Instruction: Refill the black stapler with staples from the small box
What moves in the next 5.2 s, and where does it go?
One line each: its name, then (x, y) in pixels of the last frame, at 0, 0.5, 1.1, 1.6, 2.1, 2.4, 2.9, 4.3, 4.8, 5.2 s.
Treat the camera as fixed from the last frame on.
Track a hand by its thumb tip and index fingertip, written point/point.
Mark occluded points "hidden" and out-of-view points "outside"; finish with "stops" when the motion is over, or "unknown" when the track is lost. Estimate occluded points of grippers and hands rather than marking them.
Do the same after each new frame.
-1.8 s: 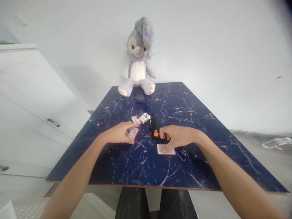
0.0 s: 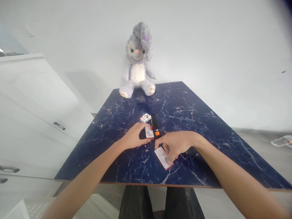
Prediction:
black stapler with orange button: (156, 125) (156, 125) (156, 125) (156, 125) (156, 125) (156, 125) (155, 125) (155, 125) (156, 123) (179, 107)
larger red and white staple box: (163, 158) (150, 128) (148, 128) (145, 126) (143, 123) (149, 132) (149, 129) (149, 130) (151, 129) (174, 114)
small red and white staple box: (150, 137) (150, 137) (150, 137) (150, 137) (150, 137) (150, 137) (150, 137) (149, 138) (152, 138) (168, 129)
small red and white staple box: (149, 131) (150, 132) (151, 134) (151, 134) (151, 134) (151, 134) (151, 134) (150, 136) (152, 136) (168, 128)
small white box with black picture: (146, 118) (146, 118) (146, 118) (146, 118) (146, 118) (146, 118) (146, 117) (148, 120) (149, 120) (172, 108)
left hand: (150, 140)/(150, 126) (146, 142)/(148, 124) (148, 141)/(148, 128) (147, 135)/(144, 118) (145, 131)/(143, 119) (148, 140)/(150, 128) (148, 132)/(146, 117) (148, 142)/(145, 118) (149, 141)/(147, 117) (175, 124)/(170, 105)
right hand: (173, 166)/(158, 152) (155, 123)/(156, 125) (152, 129)/(146, 123) (148, 134)/(145, 117) (151, 127)/(148, 123) (158, 118)/(157, 115) (157, 119)/(156, 115) (155, 123)/(155, 115) (156, 123)/(156, 114) (178, 109)/(181, 102)

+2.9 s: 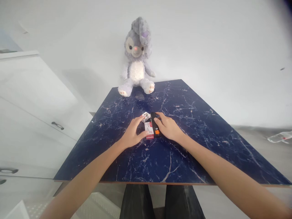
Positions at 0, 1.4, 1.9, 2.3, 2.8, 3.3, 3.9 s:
black stapler with orange button: (155, 124) (155, 123) (156, 122) (179, 106) (203, 99) (203, 105) (203, 105)
larger red and white staple box: (149, 128) (149, 129) (150, 128) (174, 113) (196, 104) (197, 107) (197, 107)
small red and white staple box: (150, 137) (149, 137) (152, 137) (168, 128) (184, 120) (197, 114) (197, 114)
small red and white staple box: (150, 135) (149, 135) (152, 135) (168, 126) (184, 118) (197, 111) (197, 111)
small white box with black picture: (146, 116) (147, 119) (149, 118) (172, 107) (193, 98) (192, 101) (192, 101)
left hand: (147, 131)/(146, 116) (148, 141)/(145, 116) (149, 140)/(146, 115) (175, 123)/(170, 103) (193, 112)/(191, 99) (138, 116)/(139, 114) (136, 119)/(137, 114)
right hand: (156, 118)/(155, 114) (155, 122)/(155, 114) (156, 122)/(156, 113) (178, 107)/(181, 100) (210, 96)/(208, 95) (169, 111)/(165, 108) (166, 117)/(163, 113)

